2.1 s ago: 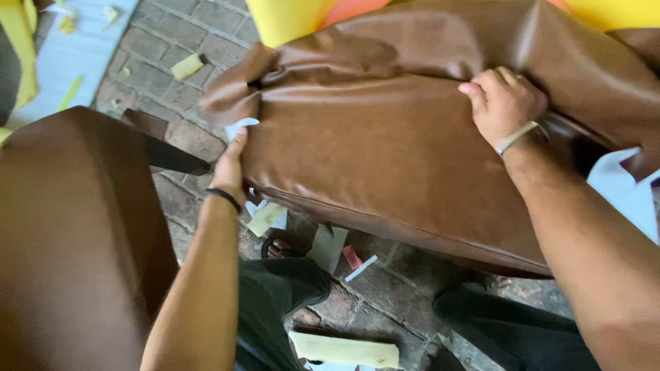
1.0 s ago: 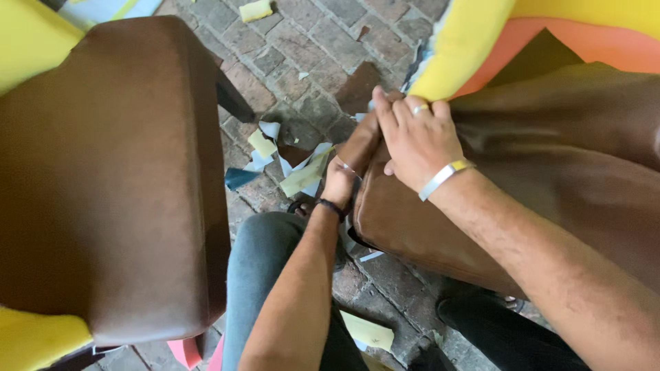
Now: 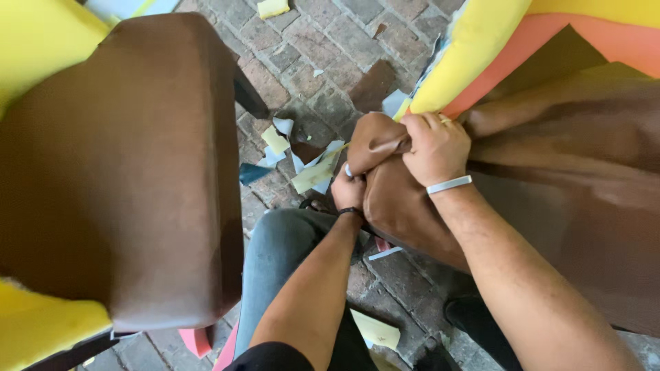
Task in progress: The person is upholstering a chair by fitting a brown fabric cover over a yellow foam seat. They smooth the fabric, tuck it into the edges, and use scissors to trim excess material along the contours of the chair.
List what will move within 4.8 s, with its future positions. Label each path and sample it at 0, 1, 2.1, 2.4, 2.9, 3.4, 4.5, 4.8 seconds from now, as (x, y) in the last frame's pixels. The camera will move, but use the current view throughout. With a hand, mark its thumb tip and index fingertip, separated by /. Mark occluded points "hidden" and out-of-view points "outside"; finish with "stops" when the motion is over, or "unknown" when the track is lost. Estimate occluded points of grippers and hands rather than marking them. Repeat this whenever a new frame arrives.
brown faux-leather seat cover with white backing: (526, 185) (548, 180) (538, 180) (542, 180) (568, 188) (551, 186) (547, 195) (545, 194)
left hand: (358, 166)/(353, 157) (398, 130)/(390, 110) (382, 120)/(381, 108) (386, 119)/(373, 107) (464, 204)/(478, 167) (460, 191)/(474, 149) (500, 182)/(511, 143) (496, 181)/(505, 141)
right hand: (411, 131)/(404, 121) (413, 122)/(414, 109) (422, 213)/(419, 183) (447, 162)/(466, 126) (491, 159)/(520, 122) (564, 134)/(576, 141) (561, 214)/(601, 177) (566, 205)/(603, 173)

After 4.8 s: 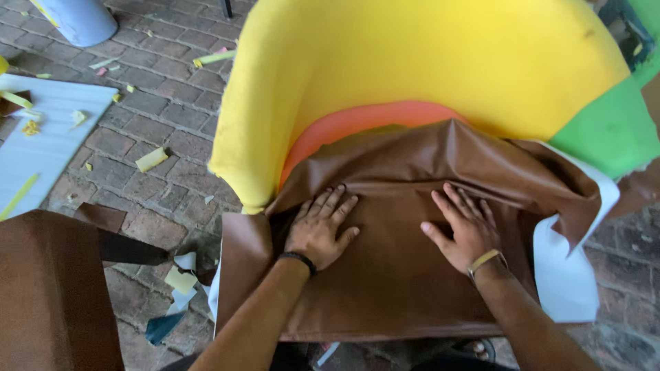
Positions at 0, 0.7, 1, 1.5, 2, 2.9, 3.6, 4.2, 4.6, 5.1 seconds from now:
brown faux-leather seat cover with white backing: (402, 225) (413, 236) (414, 250) (385, 260) (369, 252) (363, 257) (393, 225) (396, 225) (404, 232) (386, 218)
tub chair padded with yellow, orange and green foam: (402, 134) (420, 148) (432, 162) (441, 157) stops
left hand: (356, 230)/(351, 195) (349, 236)/(351, 201) (350, 247)/(358, 211) (409, 341)/(420, 292) (418, 312)/(422, 267) (394, 219)/(394, 182) (408, 196)/(406, 161) (370, 173)/(365, 154) (377, 174)/(377, 150) (474, 293)/(484, 247)
right hand: (425, 226)/(437, 191) (598, 155)/(608, 147) (634, 197)/(623, 191) (551, 206)/(583, 173) (528, 182)/(515, 182) (335, 286)/(350, 243) (437, 177)/(454, 151) (460, 164)/(470, 154) (467, 179)/(484, 169) (456, 192)/(465, 169)

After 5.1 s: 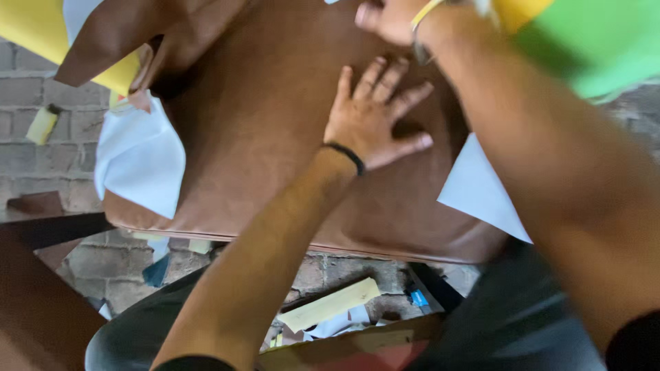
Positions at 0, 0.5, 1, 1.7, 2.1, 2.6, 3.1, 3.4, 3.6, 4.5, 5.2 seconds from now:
brown faux-leather seat cover with white backing: (299, 108) (321, 103) (322, 131) (285, 156) (280, 147) (279, 137) (277, 124) (277, 124) (275, 125) (284, 118) (278, 123)
tub chair padded with yellow, orange and green foam: (320, 31) (344, 9) (294, 16) (218, 31) stops
left hand: (421, 145)/(418, 90) outside (70, 31)/(43, 20) (428, 244)/(428, 210) (461, 163)/(460, 116) (472, 152)/(468, 105) (477, 146)/(474, 102) (407, 104)/(379, 54) (393, 83)/(360, 35) (391, 78)/(359, 31) (461, 247)/(474, 192)
right hand: (359, 37)/(363, 1) (419, 163)/(452, 105) (425, 178)/(441, 114) (398, 140)/(389, 113) (481, 145)/(470, 140) (486, 113)/(472, 108) (481, 108)/(468, 112) (480, 106)/(471, 113) (478, 106)/(470, 114) (428, 68)/(444, 30) (417, 38)/(434, 23)

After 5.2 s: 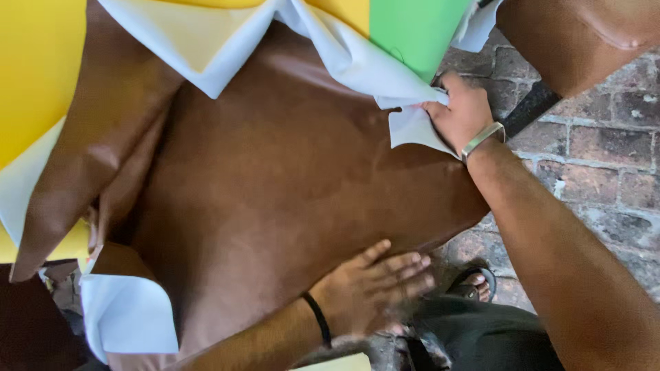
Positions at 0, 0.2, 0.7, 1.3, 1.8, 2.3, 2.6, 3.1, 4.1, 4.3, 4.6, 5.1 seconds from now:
brown faux-leather seat cover with white backing: (258, 165) (256, 159) (274, 150) (236, 197) (239, 183) (230, 187) (232, 186) (242, 186) (267, 196) (268, 200) (271, 198) (272, 207)
tub chair padded with yellow, orange and green foam: (211, 72) (211, 72) (211, 72) (229, 115) (246, 109) stops
left hand: (411, 332)/(437, 275) (383, 279)/(401, 229) (367, 135)/(360, 87) (335, 209)/(322, 165) (315, 269)/(299, 220) (309, 261)/(293, 213) (305, 258)/(287, 213) (336, 326)/(352, 284) (382, 275)/(382, 233) (431, 262)/(441, 227) (425, 207)/(426, 188) (473, 177)/(473, 167)
right hand: (417, 100)/(437, 87) (419, 101)/(440, 82) (423, 106)/(436, 87) (414, 206)/(438, 194) (390, 198)/(404, 175) (368, 221)/(369, 192) (354, 190)/(364, 159) (359, 171)/(360, 145) (455, 164)/(463, 155) (449, 166)/(449, 163) (461, 170)/(453, 167) (474, 170)/(472, 163)

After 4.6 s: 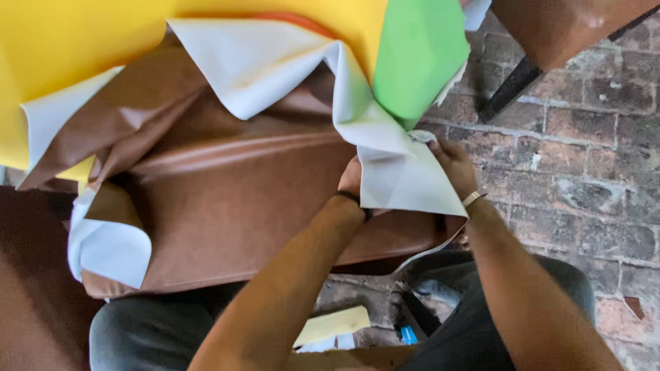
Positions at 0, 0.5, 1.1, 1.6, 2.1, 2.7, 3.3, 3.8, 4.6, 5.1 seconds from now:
brown faux-leather seat cover with white backing: (258, 160) (258, 168) (250, 184) (257, 179) (259, 179) (259, 170) (278, 162) (245, 151) (183, 161) (208, 146)
left hand: (399, 174)/(401, 157) (444, 148)/(444, 139) (388, 181)/(374, 142) (361, 144)/(365, 139) (363, 165)/(360, 138) (405, 191)/(407, 155) (427, 172)/(426, 137) (200, 222)/(194, 175) (96, 195)/(85, 184) (125, 182)/(131, 181)
right hand: (435, 144)/(429, 142) (447, 144)/(446, 139) (412, 164)/(412, 146) (410, 157)/(415, 146) (413, 153)/(417, 147) (425, 203)/(429, 201) (488, 186)/(497, 181) (286, 241)/(289, 191) (97, 233)/(70, 199) (90, 233)/(66, 197)

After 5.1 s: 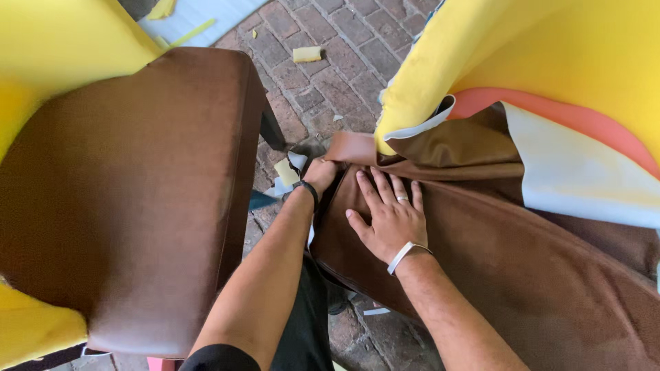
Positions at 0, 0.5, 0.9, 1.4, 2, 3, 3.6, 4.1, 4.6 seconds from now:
brown faux-leather seat cover with white backing: (490, 227) (501, 251) (526, 261) (528, 269) (515, 271) outside outside (526, 326) (530, 355)
tub chair padded with yellow, orange and green foam: (536, 124) (536, 124) (536, 124) (536, 124) (536, 124) (595, 226) (598, 246) (609, 224) (616, 235)
left hand: (344, 159)/(341, 157) (331, 166)/(329, 162) (511, 347)/(540, 312) (555, 306)/(561, 256) (547, 307)/(557, 257) (441, 133)/(396, 136) (437, 153)/(390, 150) (426, 178)/(395, 162) outside
right hand: (351, 215)/(362, 174) (477, 287)/(495, 237) (519, 287)/(521, 248) outside outside outside outside outside (596, 280)/outside

